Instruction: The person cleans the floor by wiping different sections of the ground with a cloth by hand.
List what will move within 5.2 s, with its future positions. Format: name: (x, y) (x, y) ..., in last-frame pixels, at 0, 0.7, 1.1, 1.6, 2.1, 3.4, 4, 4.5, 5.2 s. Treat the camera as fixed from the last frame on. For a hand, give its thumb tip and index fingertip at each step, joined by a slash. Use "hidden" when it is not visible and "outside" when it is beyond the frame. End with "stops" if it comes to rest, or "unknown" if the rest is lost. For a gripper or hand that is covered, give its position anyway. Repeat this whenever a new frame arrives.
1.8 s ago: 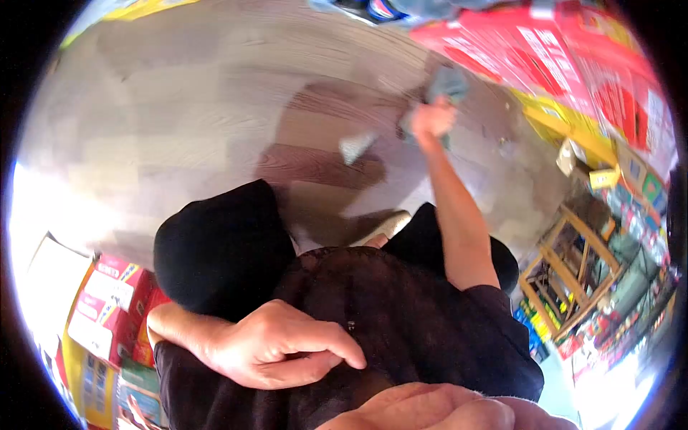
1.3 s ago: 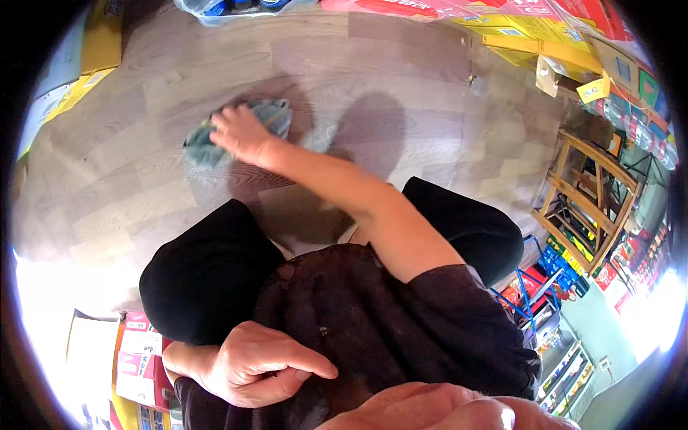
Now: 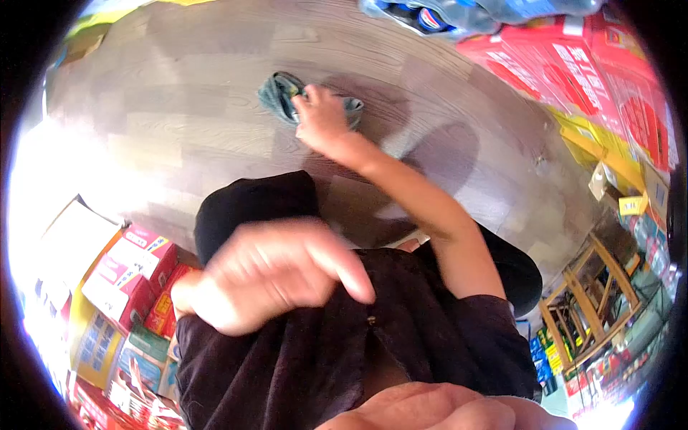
grey-green cloth with yellow stripes: (299, 102) (332, 128) (332, 128) (291, 99) outside outside (170, 42) (269, 1) outside
left hand: (336, 285)/(349, 291) outside (433, 126)/(465, 82) (327, 123)/(337, 111) (301, 25)/outside outside (198, 19)/(180, 23) outside (336, 2)/outside
right hand: (304, 118)/(299, 99) (347, 52)/(350, 26) unknown

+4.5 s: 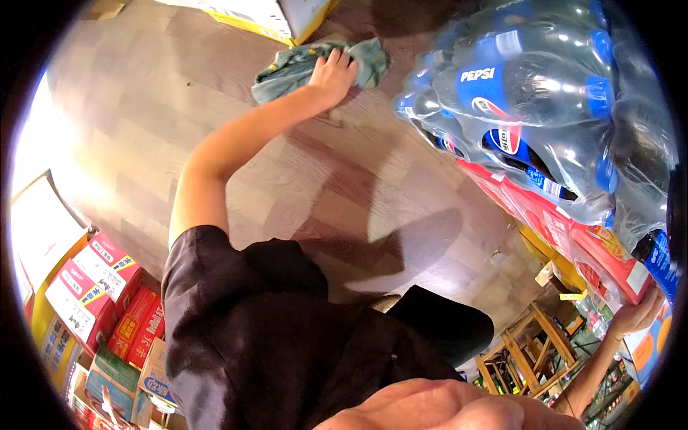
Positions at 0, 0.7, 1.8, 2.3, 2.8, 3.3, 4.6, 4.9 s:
grey-green cloth with yellow stripes: (312, 70) (359, 49) (167, 166) (343, 210) (438, 213) (419, 231) (410, 273) (407, 268)
small thin stick: hidden hidden hidden hidden (486, 352) (455, 371) (416, 261) (424, 288)
left hand: (348, 79)/(352, 63) (372, 94)/(399, 73) (189, 179)/(166, 170) (317, 231)/(348, 218) (420, 200)/(444, 195) (397, 247)/(417, 244) (412, 269)/(410, 265) (419, 297)/(418, 293)
right hand: (652, 289)/(660, 278) (652, 283)/(661, 271) (522, 333)/(521, 323) (520, 337)/(519, 331) (485, 359)/(485, 355) (458, 370)/(460, 363) (387, 281)/(396, 267) (405, 272)/(407, 266)

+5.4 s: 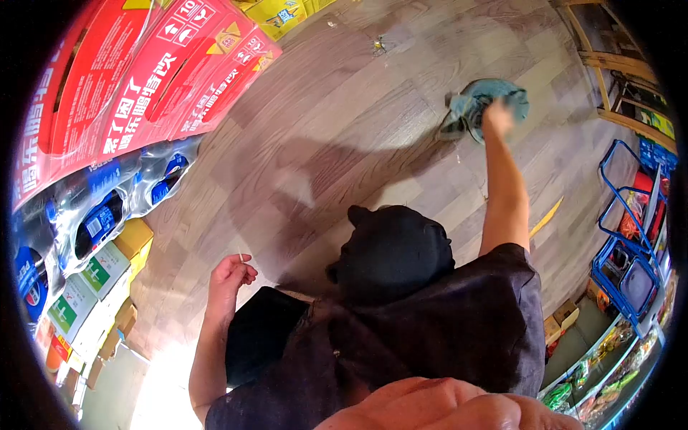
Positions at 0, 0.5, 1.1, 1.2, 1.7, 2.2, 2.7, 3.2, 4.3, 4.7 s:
grey-green cloth with yellow stripes: (484, 105) (383, 25) (514, 184) (510, 180) (331, 172) (457, 137) (415, 33) (255, 172) (214, 242) (230, 257)
small thin stick: (241, 259) (242, 250) (245, 250) (244, 249) (230, 244) (221, 253) (227, 257) (229, 255) (222, 382) (221, 393)
left hand: (242, 267)/(249, 259) (246, 257)/(251, 249) (249, 259)/(255, 254) (248, 259)/(254, 254) (235, 257)/(241, 251) (227, 266)/(231, 261) (233, 270)/(237, 265) (236, 268)/(239, 263) (221, 384)/(221, 383) (224, 395)/(219, 393)
right hand: (487, 100)/(498, 103) (377, 35)/(373, 20) (518, 184)/(525, 188) (509, 174)/(517, 176) (335, 195)/(325, 191) (469, 165)/(467, 149) (388, 43)/(397, 36) (271, 159)/(268, 158) (237, 263)/(236, 256) (225, 239)/(226, 238)

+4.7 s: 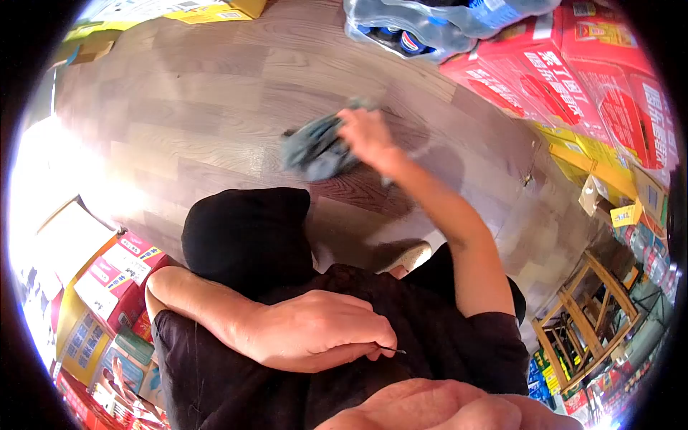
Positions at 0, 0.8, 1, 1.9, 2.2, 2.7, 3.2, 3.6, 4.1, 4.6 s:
grey-green cloth with yellow stripes: (326, 145) (321, 199) (330, 104) (375, 122) (485, 161) (446, 173) (490, 206) (440, 326) (540, 250) (485, 185)
small thin stick: (392, 349) (373, 368) (375, 367) (392, 369) hidden hidden hidden hidden hidden hidden
left hand: (369, 350)/(389, 348) (351, 371)/(365, 367) (350, 373)/(363, 365) (364, 370)/(386, 367) (381, 355)/(401, 357) (411, 254)/(424, 252) (419, 243)/(423, 240) (409, 241)/(413, 238) (411, 244)/(411, 241) (418, 242)/(421, 239)
right hand: (349, 131)/(347, 131) (335, 193)/(335, 191) (343, 79)/(342, 75) (406, 114)/(402, 111) (489, 183)/(491, 181) (429, 202)/(429, 192) (504, 221)/(505, 213) (441, 316)/(440, 320) (531, 239)/(532, 237) (475, 221)/(477, 211)

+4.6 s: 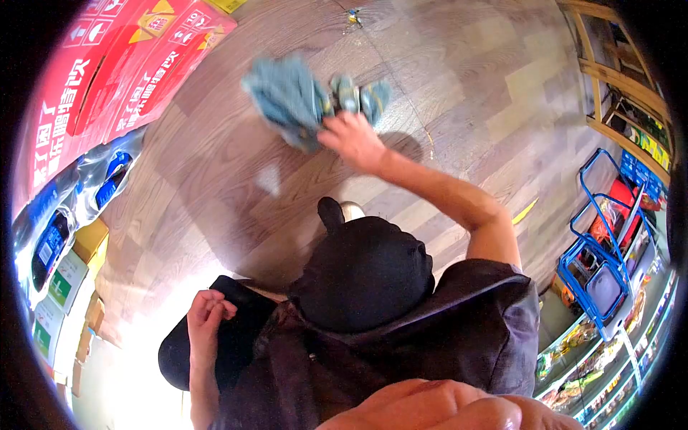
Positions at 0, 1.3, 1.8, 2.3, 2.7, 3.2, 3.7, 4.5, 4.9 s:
grey-green cloth with yellow stripes: (304, 101) (296, 171) (458, 111) (171, 202) (157, 307) (137, 344) (154, 299) (142, 294) (152, 319)
left hand: (220, 304)/(222, 298) (215, 363)/(218, 364) (205, 397)/(205, 397) outside (150, 394)/(148, 390) (122, 331)/(122, 329) (169, 293)/(154, 292) (148, 291)/(140, 288) (134, 297)/(136, 300)
right hand: (339, 144)/(323, 137) (343, 170)/(328, 158) (435, 127)/(435, 125) (181, 225)/(180, 208) (174, 318)/(174, 308) (126, 329)/(125, 325) (82, 339)/(81, 332) (100, 407)/(100, 402) (100, 377)/(101, 374)

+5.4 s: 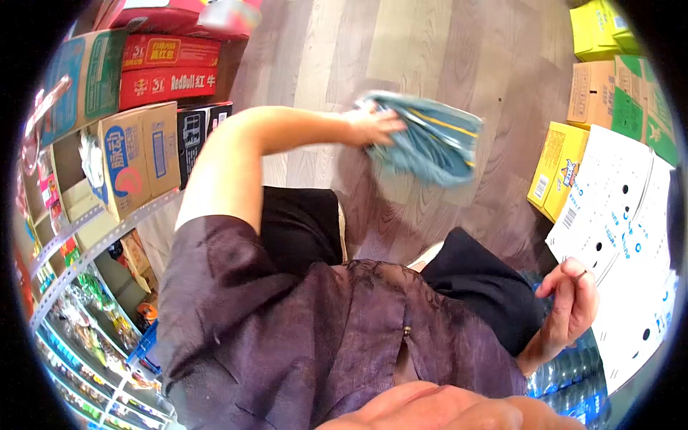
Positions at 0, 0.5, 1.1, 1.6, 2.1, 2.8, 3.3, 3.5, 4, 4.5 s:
grey-green cloth with yellow stripes: (425, 138) (282, 139) (258, 104) (244, 133) (329, 111) (372, 31) (513, 103) (491, 191) (527, 62) (544, 82)
small thin stick: (581, 275) (571, 221) (560, 201) (554, 199) (558, 215) (571, 248) (592, 271) (597, 282) (603, 286) (609, 290)
left hand: (365, 139)/(393, 144) (305, 177)/(296, 158) (254, 71)/(237, 61) (250, 170)/(239, 155) (368, 138)/(379, 117) (369, 13)/outside (497, 166)/(515, 154) (449, 221)/(465, 225) (515, 65)/(514, 49) (556, 129)/(565, 121)
right hand: (563, 276)/(562, 266) (561, 234)/(555, 219) (552, 217)/(546, 200) (547, 215)/(540, 201) (551, 234)/(546, 216) (566, 259)/(562, 246) (583, 275)/(578, 268) (589, 284)/(586, 274) (593, 299)/(594, 291) (599, 290)/(600, 282)

